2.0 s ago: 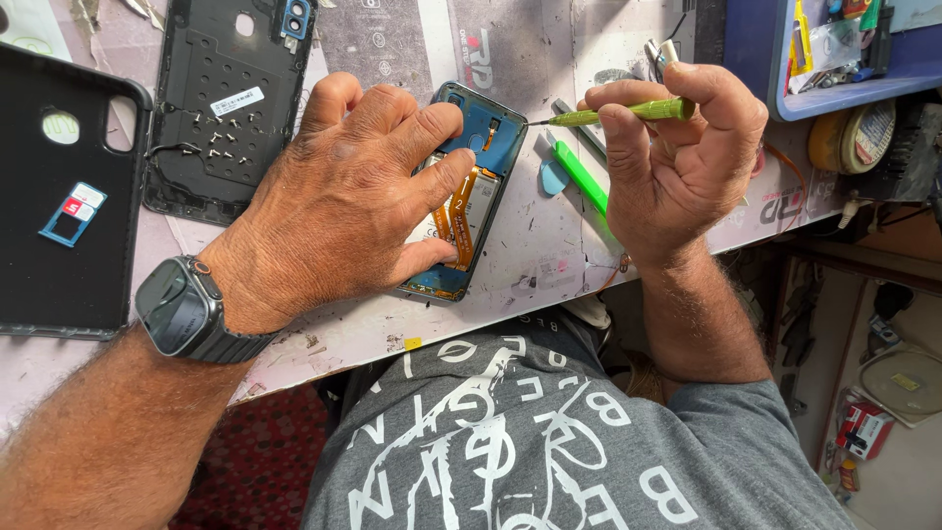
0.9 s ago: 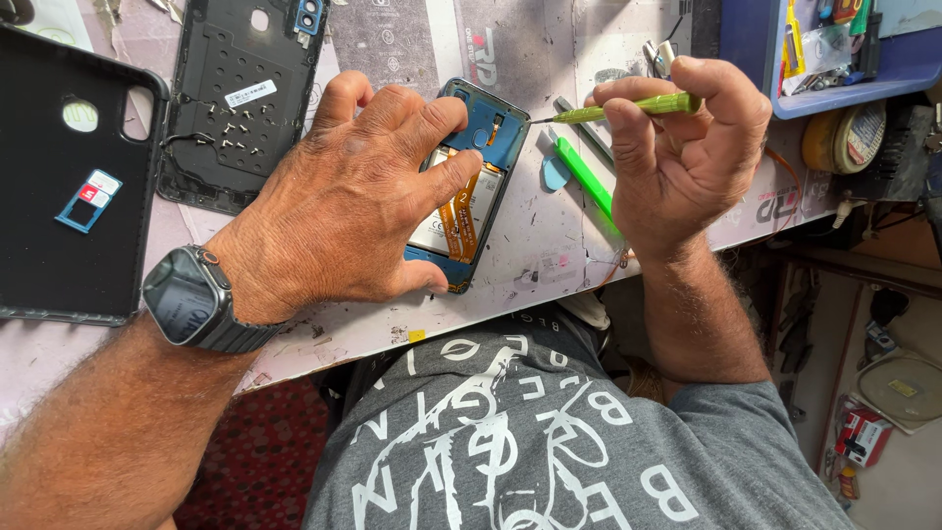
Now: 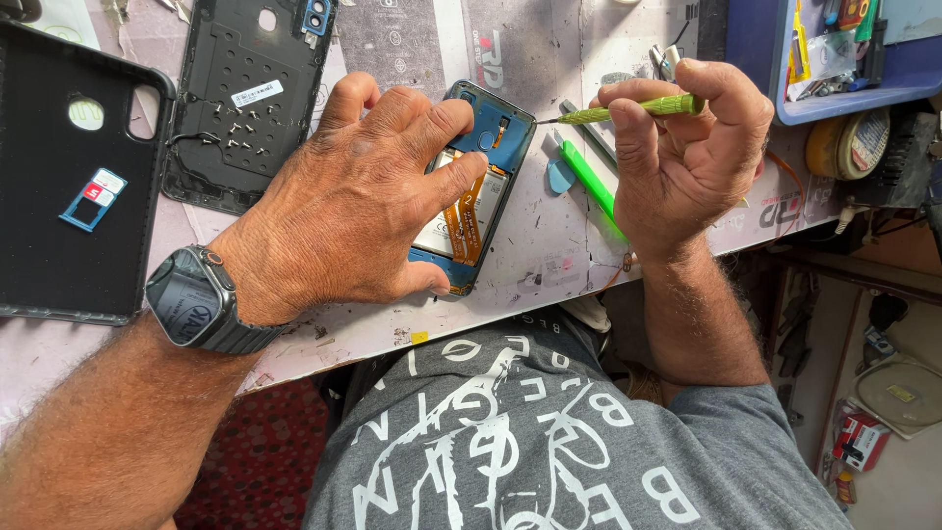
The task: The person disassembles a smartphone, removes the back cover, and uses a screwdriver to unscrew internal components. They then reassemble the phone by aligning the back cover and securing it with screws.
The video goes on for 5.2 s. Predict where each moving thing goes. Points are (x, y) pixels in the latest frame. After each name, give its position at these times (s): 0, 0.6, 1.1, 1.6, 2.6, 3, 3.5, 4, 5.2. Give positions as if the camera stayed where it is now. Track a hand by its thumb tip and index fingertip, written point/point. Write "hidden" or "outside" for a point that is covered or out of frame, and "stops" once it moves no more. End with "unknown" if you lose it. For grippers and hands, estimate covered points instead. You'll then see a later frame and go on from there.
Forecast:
green precision screwdriver: (623, 110) (615, 110) (617, 113) (651, 111) (633, 151) (630, 127) (610, 117) stops
opened blue smartphone: (462, 188) (461, 192) (459, 193) (462, 201) (459, 203) stops
left hand: (437, 291)/(477, 162) (499, 202)/(502, 127) (513, 168)/(507, 122) (519, 158)/(499, 126) (512, 171)/(489, 129) (495, 181)/(502, 130) (493, 171)/(501, 124) (492, 171)/(502, 125) (500, 179)/(498, 99)
right hand: (623, 110)/(692, 75) (615, 111)/(680, 73) (583, 119)/(663, 69) (618, 122)/(747, 65) (606, 157)/(716, 106) (599, 136)/(716, 77) (581, 122)/(683, 76) (577, 120)/(676, 74) (581, 119)/(686, 74)

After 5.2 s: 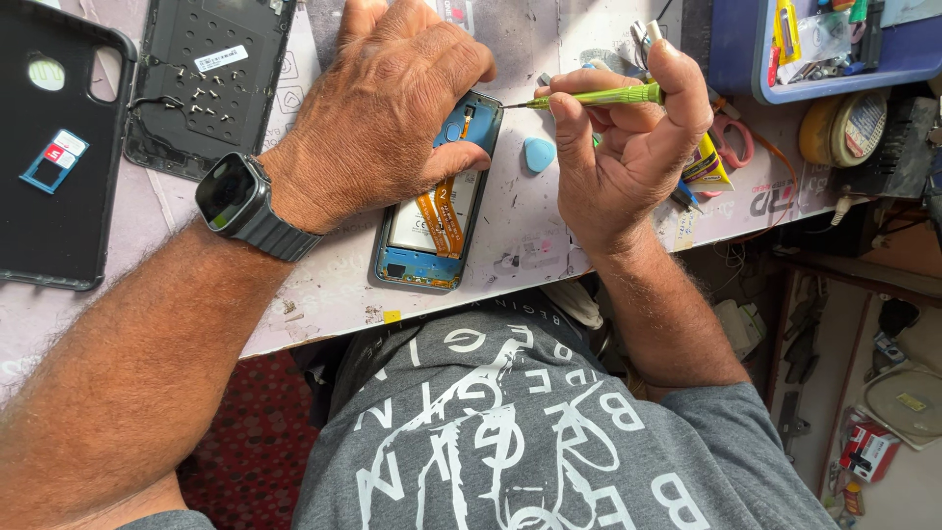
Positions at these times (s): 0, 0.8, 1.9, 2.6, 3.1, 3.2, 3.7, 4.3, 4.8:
green precision screwdriver: (586, 99) (583, 98) (583, 101) (572, 110) (560, 115) (559, 116) (549, 118) (546, 111) (560, 101)
left hand: (482, 165)/(476, 82) (483, 165)/(477, 80) (485, 166)/(470, 96) (488, 166)/(469, 97) (486, 164)/(470, 95) (484, 167)/(472, 96) (467, 218)/(458, 131) (445, 291)/(447, 162) (445, 288)/(439, 164)
right hand: (560, 103)/(657, 52) (554, 101)/(649, 53) (556, 108)/(646, 61) (546, 114)/(622, 68) (538, 114)/(595, 73) (538, 116)/(589, 70) (538, 121)/(560, 70) (558, 105)/(548, 75) (541, 100)/(558, 51)

